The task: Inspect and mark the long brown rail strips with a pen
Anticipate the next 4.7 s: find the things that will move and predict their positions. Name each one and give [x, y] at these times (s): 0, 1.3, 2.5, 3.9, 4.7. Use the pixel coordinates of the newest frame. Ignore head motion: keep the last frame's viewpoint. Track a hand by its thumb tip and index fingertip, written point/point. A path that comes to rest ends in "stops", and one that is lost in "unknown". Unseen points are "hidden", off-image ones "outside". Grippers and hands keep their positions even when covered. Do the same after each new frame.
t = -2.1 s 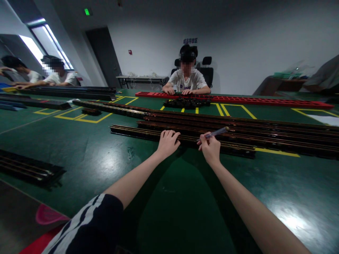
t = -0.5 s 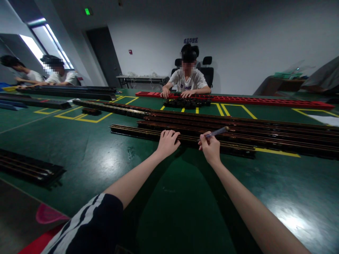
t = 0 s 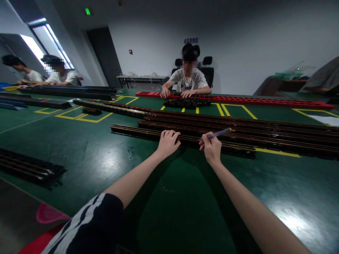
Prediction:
long brown rail strip: [179, 140] [179, 140] [172, 138] stops
left hand: [178, 140]/[180, 134] [178, 140]/[182, 134] [171, 139]/[179, 134] [179, 140]/[182, 134] [179, 140]/[181, 135]

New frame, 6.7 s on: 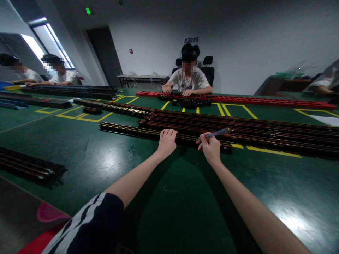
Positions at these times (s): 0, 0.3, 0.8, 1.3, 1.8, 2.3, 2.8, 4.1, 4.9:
left hand: [171, 139]/[178, 134] [170, 139]/[179, 134] [177, 139]/[181, 133] stops

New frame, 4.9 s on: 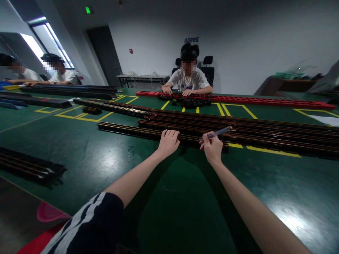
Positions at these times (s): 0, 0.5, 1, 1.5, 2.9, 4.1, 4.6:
long brown rail strip: [160, 135] [157, 135] [154, 135] [154, 135] [154, 135] [152, 135] [150, 134]

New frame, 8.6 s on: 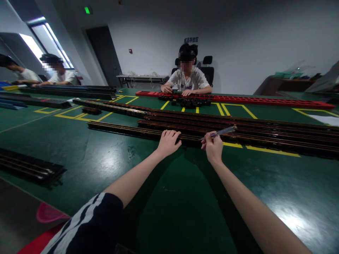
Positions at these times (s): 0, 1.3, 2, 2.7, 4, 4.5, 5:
long brown rail strip: [147, 133] [147, 133] [146, 133] [144, 133] [140, 132] stops
left hand: [180, 140]/[181, 134] [181, 140]/[181, 134] [178, 138]/[179, 134] [177, 138]/[181, 134] [171, 138]/[180, 133] [179, 139]/[182, 133] [179, 139]/[181, 133]

